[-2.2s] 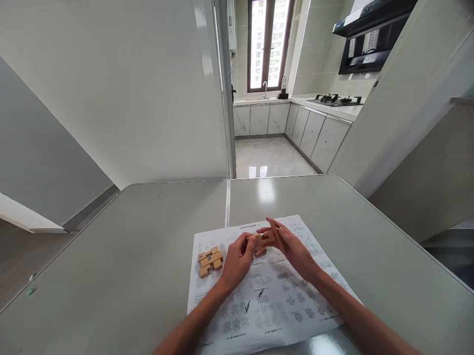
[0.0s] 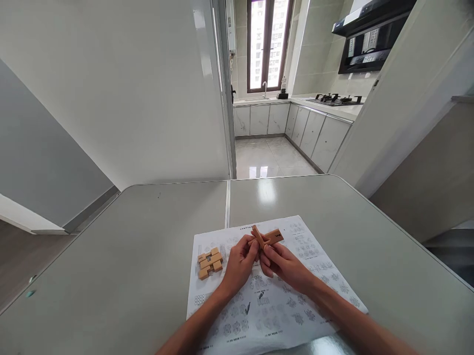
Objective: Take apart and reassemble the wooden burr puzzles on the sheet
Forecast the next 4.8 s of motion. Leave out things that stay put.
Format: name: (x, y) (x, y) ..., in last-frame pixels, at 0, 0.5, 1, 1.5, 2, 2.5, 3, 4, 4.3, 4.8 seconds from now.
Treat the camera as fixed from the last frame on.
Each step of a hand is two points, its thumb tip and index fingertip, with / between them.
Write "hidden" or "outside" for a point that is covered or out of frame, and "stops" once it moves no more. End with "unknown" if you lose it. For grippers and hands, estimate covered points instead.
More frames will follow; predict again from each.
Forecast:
dark wooden burr puzzle: (264, 239) (253, 230) (252, 229) (250, 229) (248, 228) (253, 232) (251, 233) (251, 231) (254, 232) (259, 236)
dark wooden notched slat: (254, 256) (254, 256) (254, 256) (246, 258) (250, 262) (261, 244) (256, 246) (258, 245) (273, 226) (268, 224)
left hand: (259, 241)/(261, 249) (247, 231)/(251, 239) (245, 230)/(248, 239) (243, 230)/(247, 239) (241, 228)/(243, 239) (247, 234)/(251, 240) (246, 234)/(250, 241) (244, 231)/(248, 237) (248, 232)/(251, 238) (252, 235)/(255, 241)
right hand: (265, 246)/(269, 261) (268, 238)/(261, 234) (258, 260)/(252, 251) (258, 261)/(259, 256) (264, 263)/(268, 267) (277, 245)/(262, 238) (274, 249)/(260, 242) (277, 247)/(263, 245) (284, 232)/(282, 242) (289, 219)/(282, 224)

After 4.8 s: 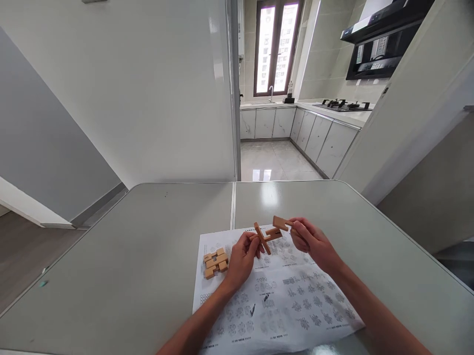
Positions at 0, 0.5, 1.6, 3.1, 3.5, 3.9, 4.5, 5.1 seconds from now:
dark wooden burr puzzle: (265, 238) (268, 240) (274, 246) (273, 247) (272, 245) (274, 245) (267, 237) (304, 219)
dark wooden notched slat: (281, 224) (281, 202) (268, 237) (272, 252) (272, 252) (275, 252) hidden hidden
left hand: (258, 236)/(261, 242) (262, 239)/(264, 244) (265, 244)/(266, 252) (264, 245)/(265, 251) (263, 243)/(259, 249) (262, 241)/(257, 247) (254, 233)/(256, 231) (264, 242)/(267, 244)
right hand: (296, 222)/(289, 227) (285, 198)/(280, 213) (262, 223)/(270, 228) (258, 231)/(267, 236) (256, 232)/(264, 236) (260, 232)/(271, 236) (264, 225)/(271, 231) (308, 213)/(313, 221)

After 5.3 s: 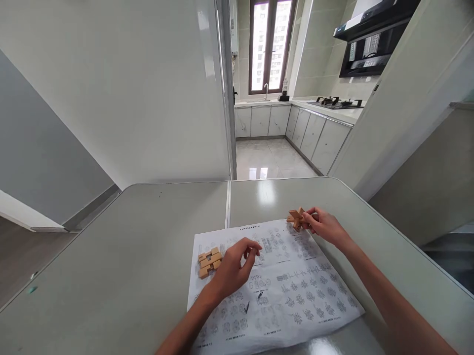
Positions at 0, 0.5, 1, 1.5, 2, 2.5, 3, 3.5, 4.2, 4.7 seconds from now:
light wooden burr puzzle: (210, 262) (210, 262) (209, 264) (217, 284) (219, 289) (205, 283) (237, 247) (239, 246) (231, 238) (240, 243)
light wooden notched bar: hidden hidden hidden (223, 291) (229, 294) (240, 275) (239, 269) (249, 245) (254, 233) (249, 247)
light wooden notched bar: hidden hidden hidden (209, 284) (211, 294) stops
left hand: (255, 251)/(260, 254) (207, 266)/(203, 251) (207, 274)/(200, 249) (223, 316)/(210, 268) (215, 307)/(217, 264) (214, 302)/(208, 270) (241, 267)/(239, 238) (241, 250)/(244, 246) (233, 241)/(241, 237) (243, 249)/(242, 232)
right hand: (301, 213)/(306, 220) (298, 221)/(302, 225) (308, 220)/(316, 219) (263, 264)/(261, 259) (234, 322)/(225, 276) (243, 293)/(238, 263) (246, 289)/(232, 259) (250, 253)/(242, 249) (260, 238)/(254, 237) (255, 246)/(247, 248)

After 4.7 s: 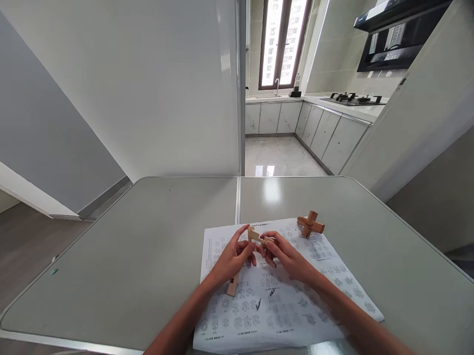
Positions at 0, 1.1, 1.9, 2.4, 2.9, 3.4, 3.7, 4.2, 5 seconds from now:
light wooden burr puzzle: (253, 237) (255, 245) (258, 248) (258, 248) (252, 241) (240, 231) (241, 231) (242, 232) (253, 242)
light wooden notched bar: (233, 285) (233, 285) (233, 285) (233, 285) (233, 285) (233, 285) (241, 282) (268, 240) (264, 242)
left hand: (255, 243)/(253, 227) (262, 255)/(262, 236) (268, 272)/(261, 241) (267, 269)/(262, 242) (262, 257)/(256, 237) (250, 240)/(241, 227) (252, 241)/(241, 227) (253, 242)/(241, 226) (262, 258)/(253, 232)
right hand: (268, 241)/(259, 242) (266, 243)/(268, 256) (266, 241)/(273, 255) (267, 241)/(274, 255) (268, 240)/(274, 251) (245, 299)/(234, 279) (244, 286)/(246, 282) (278, 232)/(266, 234) (272, 246)/(266, 239)

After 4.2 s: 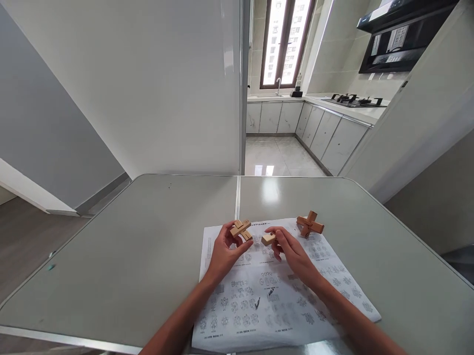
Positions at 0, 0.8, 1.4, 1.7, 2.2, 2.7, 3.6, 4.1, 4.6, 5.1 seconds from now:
light wooden burr puzzle: (241, 231) (253, 241) (257, 248) (259, 249) (259, 248) (258, 252) (286, 221) stops
left hand: (253, 241)/(241, 225) (262, 257)/(253, 231) (262, 262)/(259, 238) (266, 266)/(262, 240) (264, 267)/(260, 237) (262, 270)/(260, 240) (245, 233)/(245, 230) stops
right hand: (278, 231)/(265, 233) (271, 245)/(265, 238) (269, 251)/(261, 244) (268, 253)/(261, 247) (270, 243)/(269, 250) (267, 244)/(272, 261) (286, 222)/(289, 226) (279, 226)/(277, 230) (271, 234)/(270, 242) (302, 217)/(301, 238)

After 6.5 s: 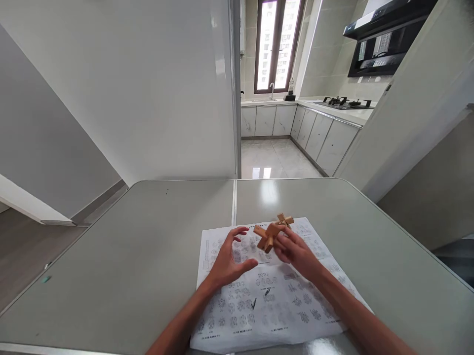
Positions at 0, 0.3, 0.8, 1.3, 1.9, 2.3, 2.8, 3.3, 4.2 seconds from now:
dark wooden burr puzzle: (268, 237) (255, 252) (251, 250) (251, 250) (252, 250) (252, 250) (252, 253) (251, 247) (247, 241)
left hand: (257, 260)/(249, 230) (263, 279)/(256, 236) (262, 269)/(249, 230) (263, 271)/(249, 230) (263, 274)/(251, 233) (264, 279)/(252, 234) (265, 279)/(252, 233) (262, 270)/(244, 228) (248, 255)/(242, 226)
right hand: (279, 233)/(273, 233) (265, 250)/(260, 250) (261, 253)/(256, 259) (262, 254)/(257, 258) (264, 252)/(257, 248) (264, 252)/(256, 247) (265, 252)/(257, 246) (276, 236)/(272, 230) (260, 254)/(258, 252)

